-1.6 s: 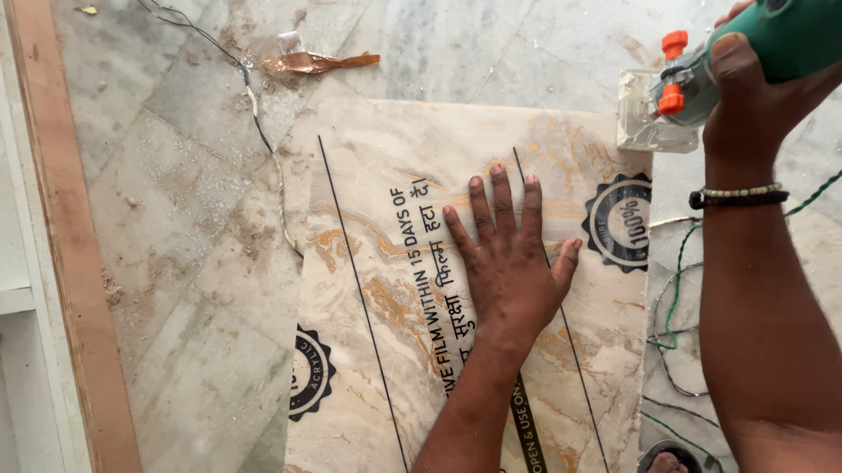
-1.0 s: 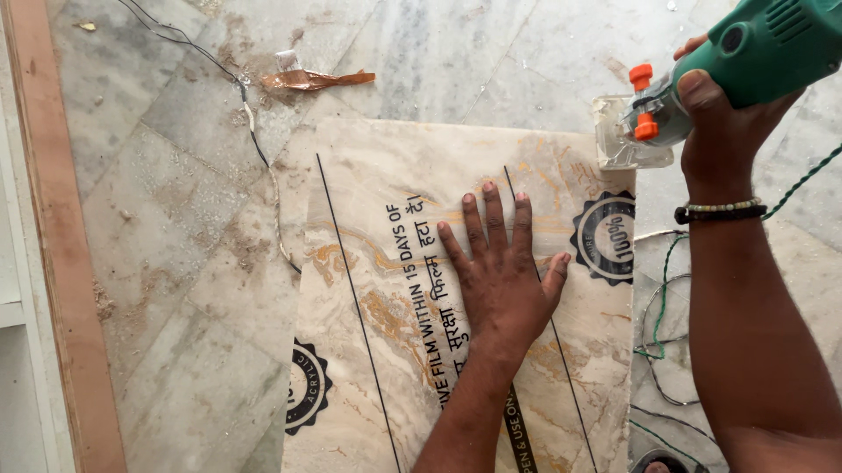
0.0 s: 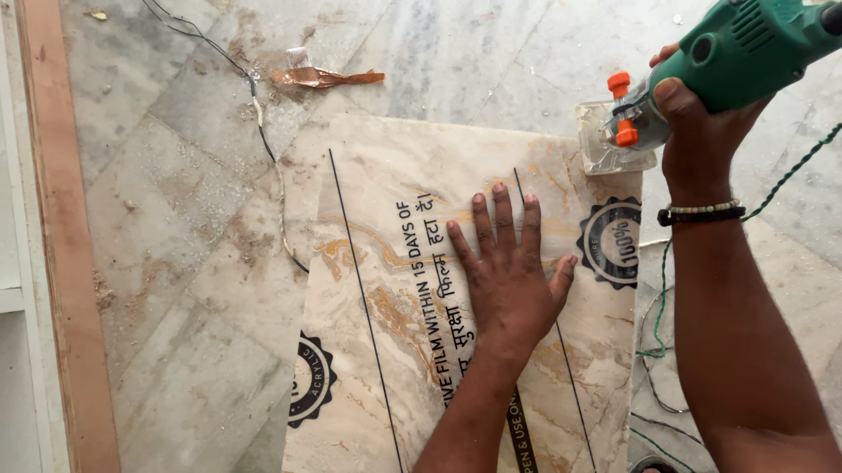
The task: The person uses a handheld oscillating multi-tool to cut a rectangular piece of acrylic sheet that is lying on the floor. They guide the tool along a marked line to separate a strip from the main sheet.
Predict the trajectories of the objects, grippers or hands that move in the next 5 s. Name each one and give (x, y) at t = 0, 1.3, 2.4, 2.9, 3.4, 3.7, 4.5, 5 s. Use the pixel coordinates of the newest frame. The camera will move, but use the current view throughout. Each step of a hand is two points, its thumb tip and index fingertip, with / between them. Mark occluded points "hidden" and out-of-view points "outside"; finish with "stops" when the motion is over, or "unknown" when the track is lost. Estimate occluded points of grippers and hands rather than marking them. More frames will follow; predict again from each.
green handheld trim router: (710, 72) (659, 77) (609, 61) (575, 63) (544, 57) (535, 51) (504, 33) (489, 26)
left hand: (571, 257)/(529, 195) (561, 263)/(517, 206) (570, 260)/(526, 201) (568, 260)/(523, 206) (560, 252)/(529, 214) (574, 271)/(544, 212) (589, 260)/(548, 196) (478, 221)/(432, 200)
right hand: (657, 87)/(734, 42) (606, 97)/(638, 61) (554, 90)/(586, 46) (526, 90)/(556, 45) (496, 87)/(527, 36) (487, 82)/(511, 54) (460, 63)/(487, 23) (443, 59)/(471, 23)

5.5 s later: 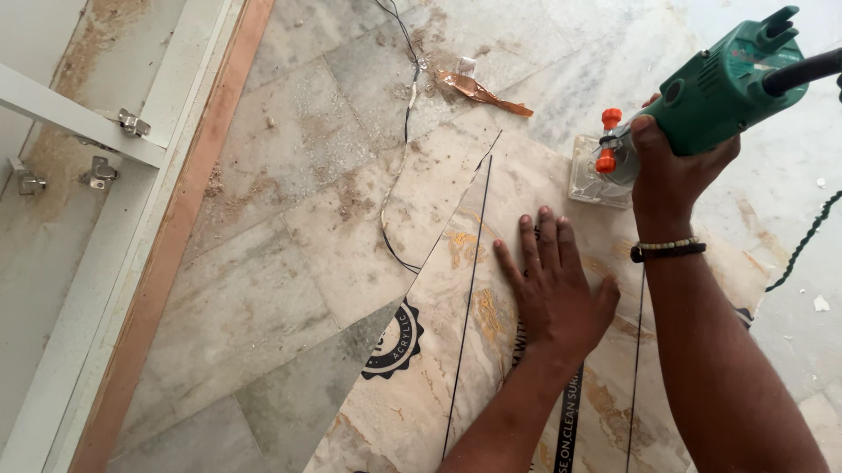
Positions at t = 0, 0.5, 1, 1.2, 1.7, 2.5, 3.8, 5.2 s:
green handheld trim router: (695, 108) (662, 84) (633, 69) (619, 63) (592, 52) (575, 40) (557, 34) (528, 31)
left hand: (611, 277)/(557, 217) (620, 286)/(567, 218) (629, 290)/(576, 221) (632, 288)/(580, 225) (633, 282)/(590, 221) (635, 287)/(597, 219) (643, 291)/(604, 223) (643, 288)/(600, 219)
right hand: (639, 117)/(693, 96) (606, 99)/(650, 79) (580, 85)/(622, 64) (566, 78)/(612, 58) (545, 68)/(588, 47) (526, 60)/(564, 31) (517, 57)/(572, 11) (501, 66)/(503, 17)

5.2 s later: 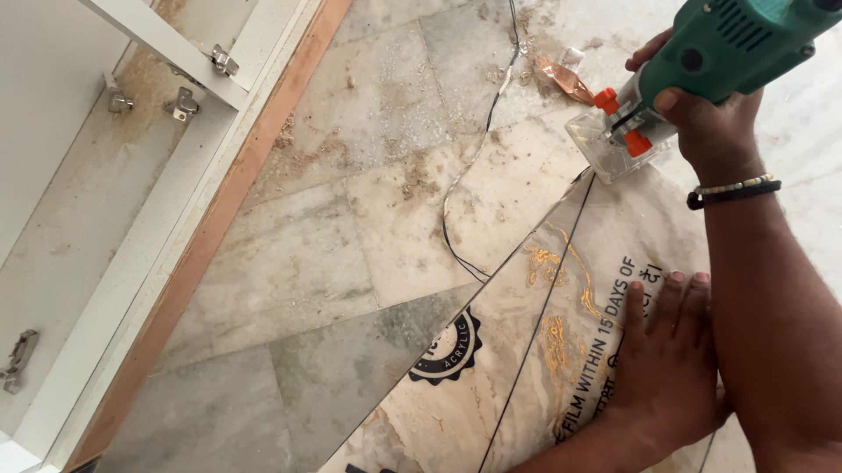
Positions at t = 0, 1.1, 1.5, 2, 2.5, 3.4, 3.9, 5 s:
green handheld trim router: (704, 66) (694, 74) (705, 64) (714, 60) (708, 74) (697, 85) (675, 106) (654, 135)
left hand: (742, 376)/(712, 288) (742, 377)/(721, 286) (747, 370)/(719, 286) (747, 374)/(721, 289) (747, 373)/(723, 290) (735, 360)/(725, 292) (733, 365)/(720, 292) (740, 360)/(720, 287)
right hand: (659, 100)/(672, 42) (643, 104)/(669, 53) (657, 95)/(744, 43) (666, 89)/(751, 35) (659, 97)/(678, 63) (658, 109)/(676, 63) (631, 138)/(639, 96) (610, 170)/(622, 118)

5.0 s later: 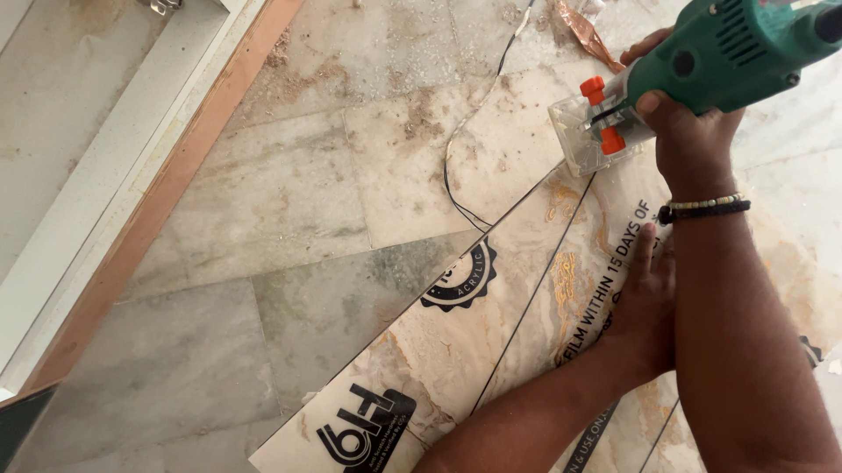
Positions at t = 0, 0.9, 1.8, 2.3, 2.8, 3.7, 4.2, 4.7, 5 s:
green handheld trim router: (695, 66) (675, 88) (629, 116) (587, 131) (613, 117) (756, 208) (741, 213) (757, 213) (801, 217)
thin whitish strip of acrylic trimming: hidden hidden hidden hidden hidden (543, 147) (451, 187) (452, 192) (522, 158)
left hand: (716, 309)/(709, 241) (712, 303)/(711, 246) (727, 295)/(723, 251) (733, 292)/(727, 255) (745, 283)/(736, 254) (543, 148)/(538, 157) (440, 151)/(438, 168) (451, 202)/(444, 164) (516, 187)/(521, 167)
right hand: (646, 99)/(660, 49) (621, 127)/(642, 63) (613, 151)/(632, 85) (606, 143)/(594, 97) (738, 207)/(702, 148) outside/(797, 192) (787, 234)/(751, 178) (811, 236)/(770, 191) outside/(806, 202)

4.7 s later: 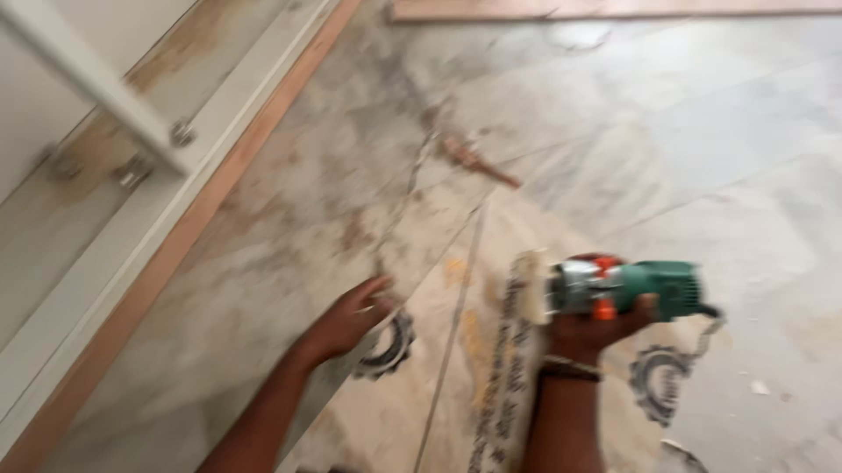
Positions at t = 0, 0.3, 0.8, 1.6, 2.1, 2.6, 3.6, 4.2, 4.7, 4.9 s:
green handheld trim router: (618, 288) (649, 288) (631, 289) (647, 286) (663, 289) (654, 274) (522, 167) (501, 197) (515, 193) (527, 187)
thin whitish strip of acrylic trimming: (387, 297) (435, 264) (436, 264) (102, 372) stops
left hand: (389, 306)/(383, 274) (439, 288)/(443, 270) (436, 266)/(442, 269) (326, 261)/(311, 240) (513, 242)/(482, 216) (509, 379)/(479, 308) (557, 451)/(517, 366) (543, 424)/(507, 345) (458, 305)/(392, 294) (458, 305)/(420, 331)
right hand: (656, 301)/(622, 271) (699, 317)/(649, 276) (697, 321)/(649, 276) (702, 309)/(648, 262) (713, 315)/(664, 271) (695, 290)/(672, 253) (505, 188)/(518, 157) (510, 189)/(499, 177) (526, 178)/(517, 160) (527, 199)/(513, 172)

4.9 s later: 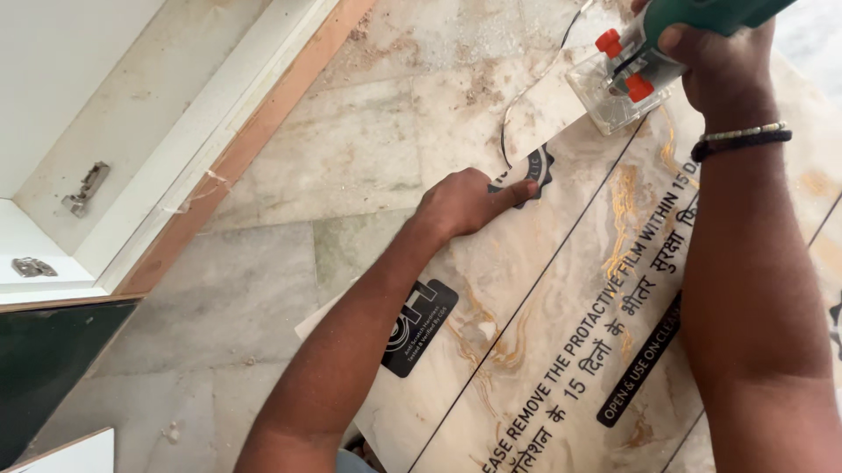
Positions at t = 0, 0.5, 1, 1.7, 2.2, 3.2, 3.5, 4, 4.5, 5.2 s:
green handheld trim router: (671, 29) (640, 38) (634, 38) (615, 53) (607, 57) (596, 67) (594, 67) (582, 57) (564, 65) (559, 71)
left hand: (539, 190)/(489, 221) (539, 189)/(482, 220) (493, 233)/(448, 230) (476, 234)/(451, 229) (478, 233)/(451, 228) (471, 228)/(442, 220) (468, 225)/(442, 218) (454, 227)/(425, 230) (461, 222)/(432, 225) (468, 217)/(438, 217)
right hand: (667, 43)/(655, 9) (639, 53)/(626, 20) (630, 59)/(621, 20) (617, 67)/(612, 25) (603, 80)/(602, 26) (579, 101)/(579, 36) (577, 104)/(578, 46) (542, 118)/(538, 58) (526, 127)/(527, 60) (519, 135)/(520, 70)

